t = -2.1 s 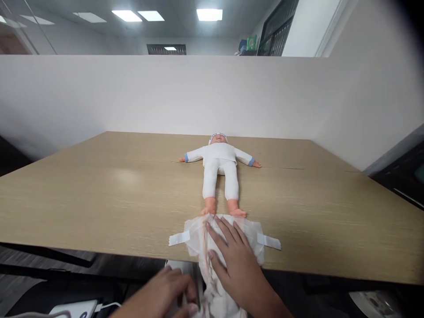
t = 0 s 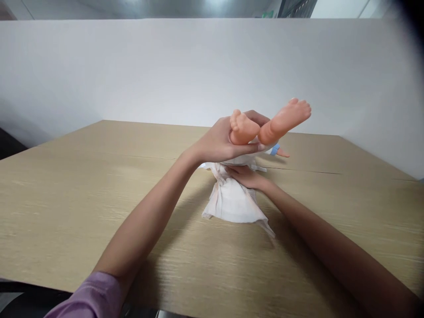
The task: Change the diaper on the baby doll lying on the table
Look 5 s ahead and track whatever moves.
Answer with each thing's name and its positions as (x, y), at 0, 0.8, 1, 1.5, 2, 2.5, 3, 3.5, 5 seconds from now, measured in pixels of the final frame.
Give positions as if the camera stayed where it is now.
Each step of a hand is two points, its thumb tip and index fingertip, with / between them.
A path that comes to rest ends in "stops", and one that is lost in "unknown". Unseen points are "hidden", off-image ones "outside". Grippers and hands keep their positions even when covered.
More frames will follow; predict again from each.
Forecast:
baby doll in white outfit: (242, 157) (239, 160) (234, 159) (234, 158) (234, 172) stops
white disposable diaper: (234, 193) (235, 196) (235, 196) (235, 196) (236, 198) (239, 170) (234, 164) (236, 180) (235, 184)
left hand: (268, 148)/(272, 131) (231, 199)/(239, 184) (209, 213)/(223, 193) (198, 204)/(224, 200) (227, 226)/(227, 198) (232, 159)/(231, 157) (231, 143)/(229, 149) (226, 156)/(217, 164) (264, 181)/(257, 168)
right hand: (226, 168)/(222, 164) (271, 199)/(253, 189) (273, 207)/(255, 205) (275, 205)/(257, 204) (255, 226)/(249, 196) (261, 162)/(254, 163) (247, 150)/(242, 150) (261, 164)/(259, 165) (276, 180)/(279, 177)

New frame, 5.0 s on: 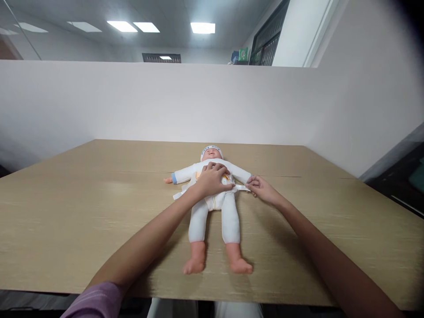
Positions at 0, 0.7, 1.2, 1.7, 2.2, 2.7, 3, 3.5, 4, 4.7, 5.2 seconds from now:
left hand: (234, 186)/(230, 176) (230, 187)/(229, 168) (203, 176)/(201, 171) (186, 187)/(185, 185) (183, 185)/(173, 191) (201, 167)/(196, 178) (195, 168)/(197, 172) (194, 171)/(193, 172) (208, 210)/(204, 210) (208, 206)/(204, 208) (208, 206)/(202, 205)
right hand: (244, 184)/(249, 183) (222, 172)/(227, 171) (231, 191)/(224, 175) (226, 188)/(221, 176) (196, 181)/(204, 179) (194, 181)/(204, 179) (201, 174)/(209, 178) (211, 171)/(212, 170) (221, 207)/(224, 208) (217, 214)/(217, 210) (216, 213)/(218, 208)

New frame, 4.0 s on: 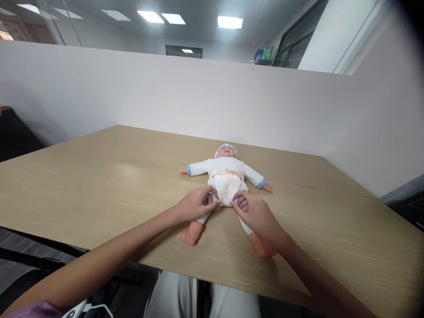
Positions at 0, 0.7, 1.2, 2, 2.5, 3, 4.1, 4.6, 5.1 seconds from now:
left hand: (221, 204)/(217, 203) (222, 200)/(217, 201) (221, 200)/(215, 198) (221, 197)/(213, 190) (219, 189)/(218, 191) (217, 185)/(216, 190) (213, 187)/(216, 175) (209, 182)/(214, 174) (206, 171)/(201, 164)
right hand: (233, 203)/(236, 204) (228, 209)/(228, 205) (227, 208)/(230, 203) (235, 199)/(238, 200) (232, 200)/(233, 201) (232, 197)/(235, 200) (239, 194)/(238, 177) (246, 188)/(245, 173) (248, 178)/(252, 173)

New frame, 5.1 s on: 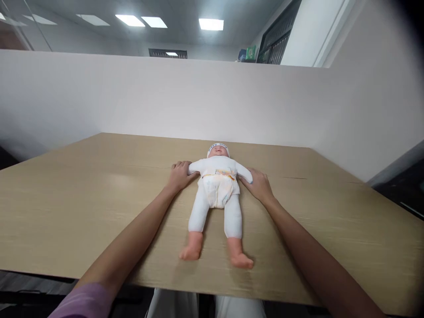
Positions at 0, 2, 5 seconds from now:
baby doll in white outfit: (218, 178) outside outside
white disposable diaper: (218, 190) outside hidden
right hand: (240, 176)/(244, 170) outside unknown

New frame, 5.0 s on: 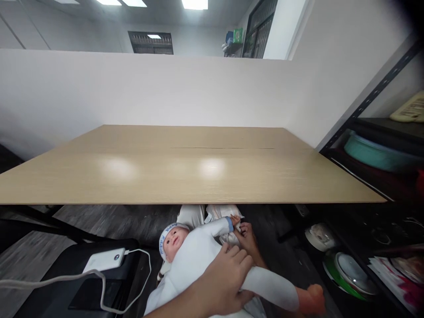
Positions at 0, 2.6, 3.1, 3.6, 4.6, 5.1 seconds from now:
baby doll in white outfit: (209, 278) (218, 270) (216, 272) (218, 275) (207, 280) (210, 285)
white disposable diaper: hidden (228, 222) (227, 219) (224, 215) stops
left hand: (258, 301)/(252, 275) (251, 245)/(243, 229) (250, 241)/(243, 229) (257, 295)/(241, 266) (254, 312)/(242, 280) outside/(243, 309)

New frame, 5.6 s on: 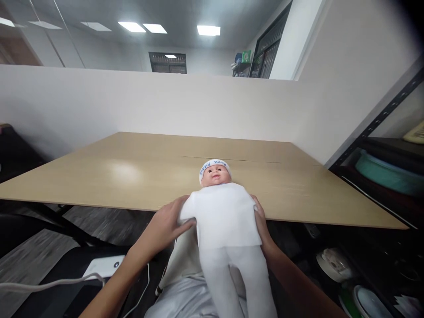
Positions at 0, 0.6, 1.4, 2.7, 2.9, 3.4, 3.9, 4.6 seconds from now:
baby doll in white outfit: (229, 240) (228, 225) (218, 187) (218, 154) stops
left hand: (192, 221)/(190, 199) (198, 204)/(198, 193) (194, 179)/(187, 177) (191, 155)/(188, 153) (191, 155)/(188, 153) (186, 150)/(185, 152) stops

